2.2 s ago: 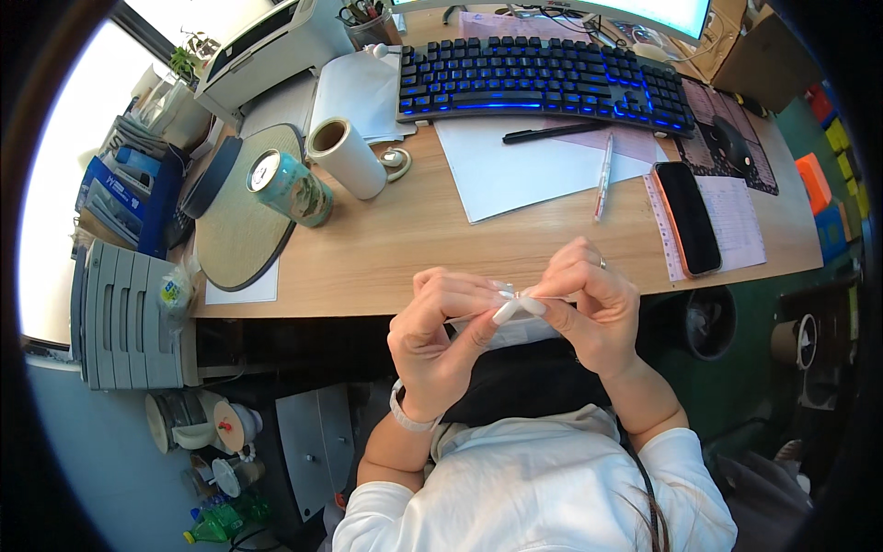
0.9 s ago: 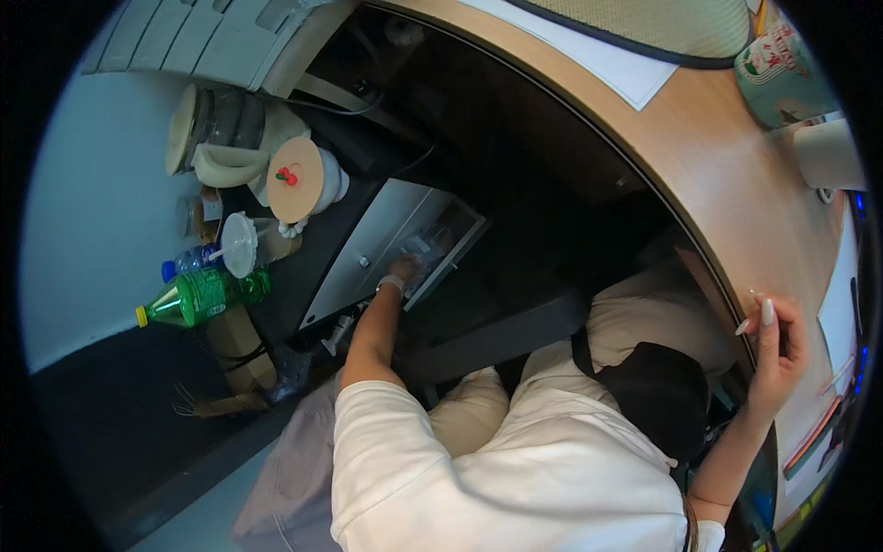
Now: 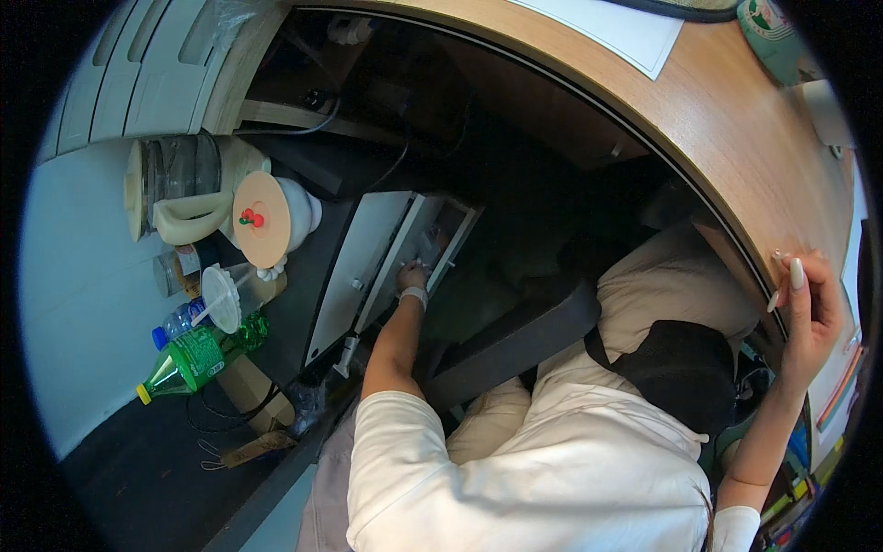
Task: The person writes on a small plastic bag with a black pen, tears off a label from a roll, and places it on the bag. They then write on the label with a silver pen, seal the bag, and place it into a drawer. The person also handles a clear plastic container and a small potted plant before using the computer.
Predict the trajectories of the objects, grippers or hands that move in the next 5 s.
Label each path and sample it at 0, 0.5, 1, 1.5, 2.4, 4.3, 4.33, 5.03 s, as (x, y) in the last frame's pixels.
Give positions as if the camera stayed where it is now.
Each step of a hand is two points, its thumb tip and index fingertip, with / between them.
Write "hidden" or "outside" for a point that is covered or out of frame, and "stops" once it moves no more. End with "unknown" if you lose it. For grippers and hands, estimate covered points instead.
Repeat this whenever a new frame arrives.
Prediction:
small clear plastic bag: (429, 246) (442, 277) (439, 255) hidden hidden hidden hidden hidden
white cabinet drawer: (402, 259) (423, 261) (426, 264) (416, 264) (410, 234) hidden hidden hidden
silver pen: (859, 336) (859, 336) (859, 336) (859, 336) (859, 336) hidden hidden (857, 313)
left hand: (415, 268)/(419, 270) (422, 276)/(426, 275) (442, 268)/(429, 266) (474, 279)/(461, 248) (443, 230)/(438, 226) unknown
right hand: (792, 273)/(783, 261) (799, 268)/(789, 258) (800, 264)/(792, 247) (786, 264)/(776, 250) (763, 268)/(759, 255) unknown

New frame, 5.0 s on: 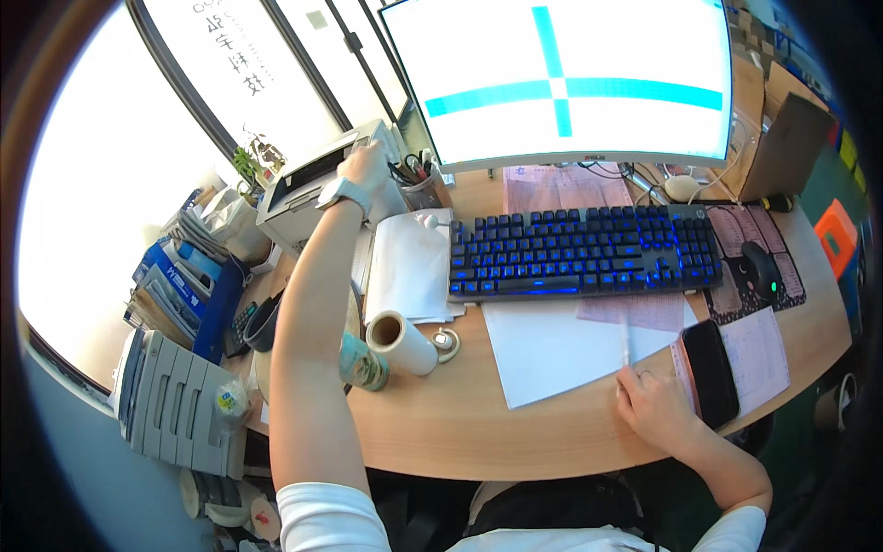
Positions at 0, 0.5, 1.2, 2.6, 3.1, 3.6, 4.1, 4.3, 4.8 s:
silver pen: (626, 345) (478, 155) (418, 145) hidden hidden hidden hidden hidden hidden
teal drink can: (362, 363) (362, 363) (352, 358) hidden (204, 349) stops
white label roll: (402, 342) (402, 342) (402, 342) (402, 342) (402, 342) (402, 342) (402, 342) (402, 342) (272, 310)
left hand: (380, 157)/(376, 153) (365, 158)/(357, 131) (368, 388)/(349, 329) (207, 338)/(197, 342) (256, 362)/(234, 325) (295, 415)/(275, 381) (315, 428)/(297, 392) (369, 420)/(340, 367) (287, 315)/(252, 282)
right hand: (620, 396)/(628, 381) (500, 120)/(500, 136) (413, 150)/(423, 143) (430, 175)/(432, 167) (384, 163)/(387, 150) (375, 152)/(381, 157) (375, 151)/(378, 160) (376, 151)/(377, 147) (510, 192)/(492, 180)

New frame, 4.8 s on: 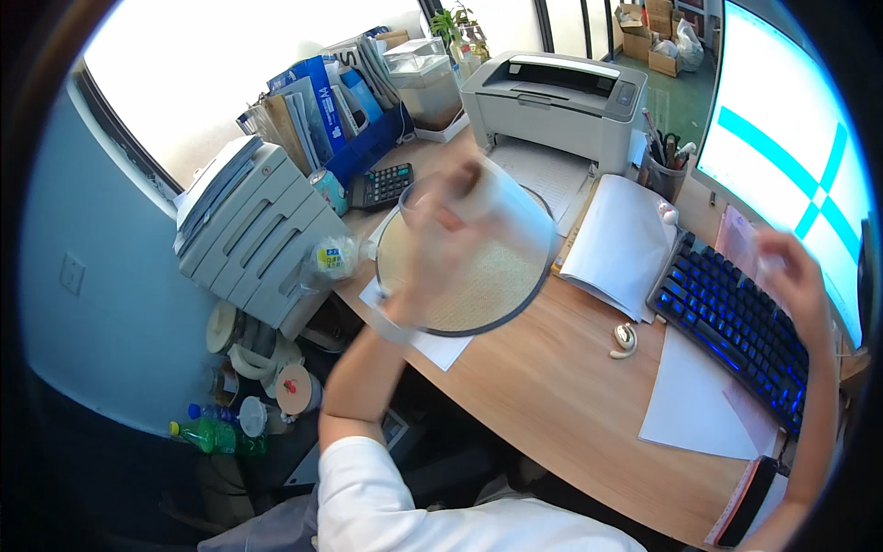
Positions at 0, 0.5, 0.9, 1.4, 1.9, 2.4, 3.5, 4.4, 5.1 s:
white label roll: (499, 204) (410, 132) (434, 131) stops
black calculator: (382, 185) (382, 185) (382, 185) (400, 173) (402, 165) hidden hidden (386, 180) (386, 180)
left hand: (509, 217)/(489, 158) (408, 131)/(390, 112) (428, 136)/(409, 114) (366, 182)/(377, 164) (419, 186)/(425, 171) (415, 191)/(427, 168) (443, 512)/(450, 500) outside outside
right hand: (771, 266)/(764, 240) (607, 483)/(605, 457) (594, 477)/(590, 450) (593, 473)/(587, 448) (593, 470)/(588, 443) (600, 465)/(598, 441) (455, 520)/(460, 499) unknown

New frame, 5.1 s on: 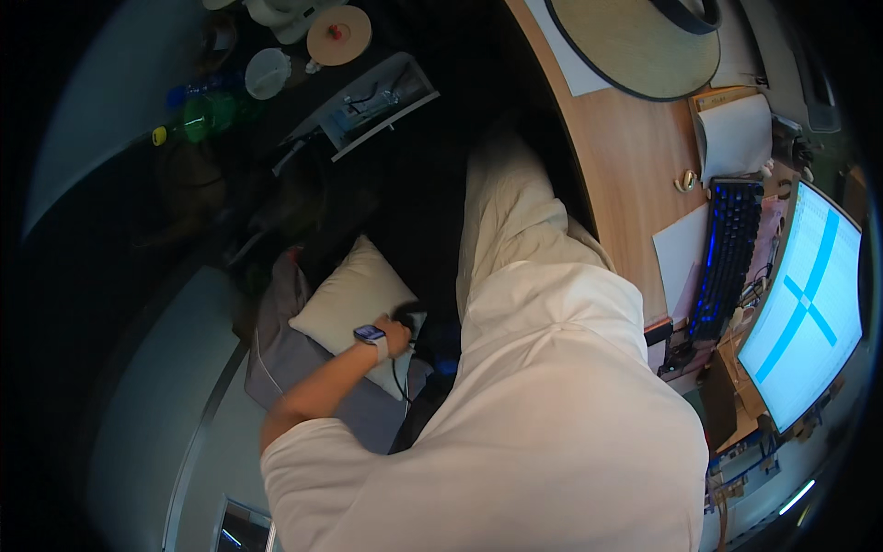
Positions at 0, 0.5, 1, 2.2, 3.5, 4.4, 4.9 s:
left hand: (406, 347)/(399, 341) (481, 215)/(511, 185) (490, 205)/(495, 199) (549, 193)/(553, 204) outside unknown
right hand: (619, 394)/(603, 401) (622, 336)/(611, 329) (621, 273)/(601, 276) (572, 202)/(554, 216) (669, 254)/(684, 244) unknown

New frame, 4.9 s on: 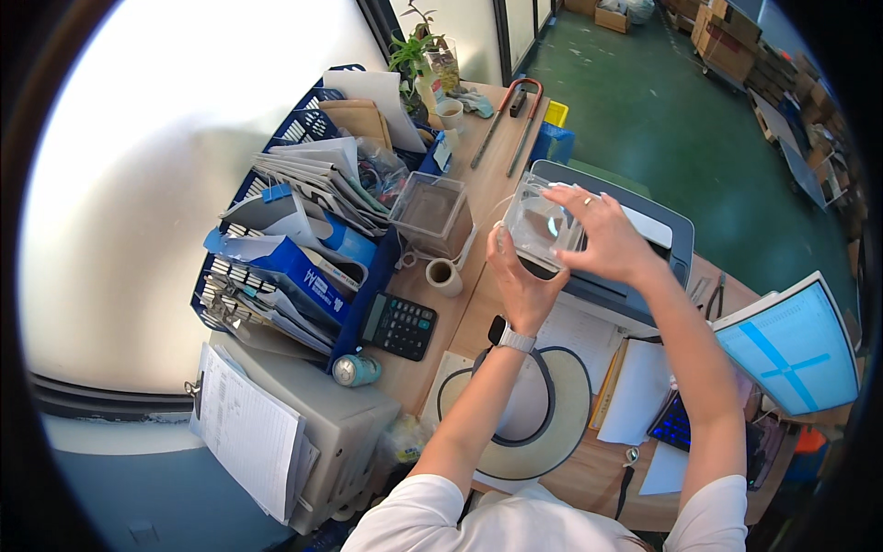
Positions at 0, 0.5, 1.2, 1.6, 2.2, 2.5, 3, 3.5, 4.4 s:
clear plastic lidded container: (542, 224) (539, 229) (549, 229) (559, 230) stops
small clear plastic packet: hidden hidden (546, 233) (608, 259) (620, 375) (617, 411) (621, 460) (618, 434) (557, 385)
left hand: (564, 265)/(503, 229) (561, 277)/(509, 235) (555, 274)/(517, 224) (554, 271)/(540, 217) (609, 392)/(613, 368) (606, 430)/(610, 409) (613, 465)/(611, 458) (596, 443)/(589, 447) (552, 397)/(558, 352)
right hand: (562, 248)/(554, 190) (546, 253)/(552, 238) (560, 249)/(562, 245) (615, 263)/(614, 272) (629, 373)/(606, 374) (626, 418)/(597, 417) (633, 463)/(619, 466) (627, 449)/(631, 457) (615, 388)/(619, 375)

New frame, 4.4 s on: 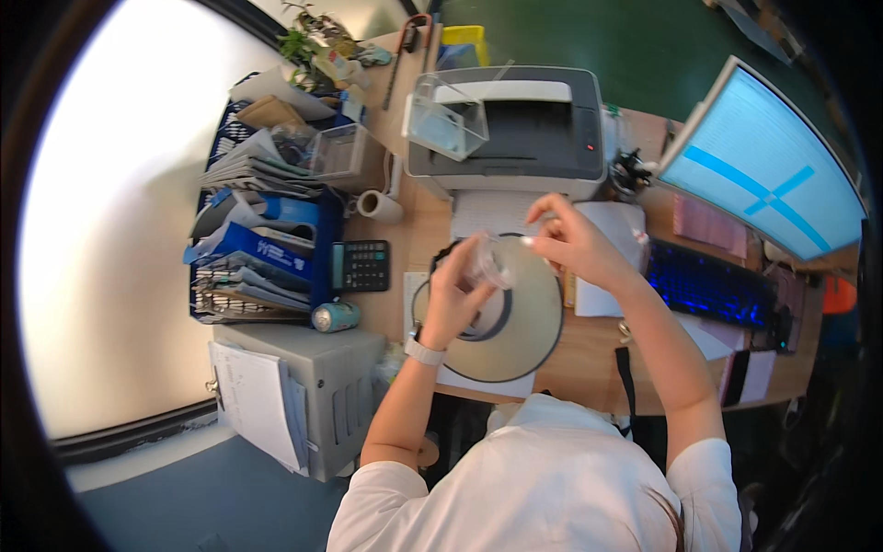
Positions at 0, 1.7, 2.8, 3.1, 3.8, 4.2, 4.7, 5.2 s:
small clear plastic packet: (487, 264) (312, 159) (321, 157) (431, 195) (340, 89) (310, 74) (286, 88) (291, 90)
left hand: (488, 277)/(475, 231) (315, 168)/(299, 149) (327, 172)/(310, 144) (414, 224)/(418, 165) (348, 97)/(336, 88) (315, 78)/(301, 86) (294, 91)/(286, 98) (295, 93)/(287, 99)
right hand: (537, 246)/(540, 232) (578, 297)/(573, 293) (570, 251)/(549, 254) (499, 173)/(465, 171) (559, 261)/(540, 261) (587, 301)/(574, 301) (594, 314)/(574, 315) (595, 317)/(577, 318)

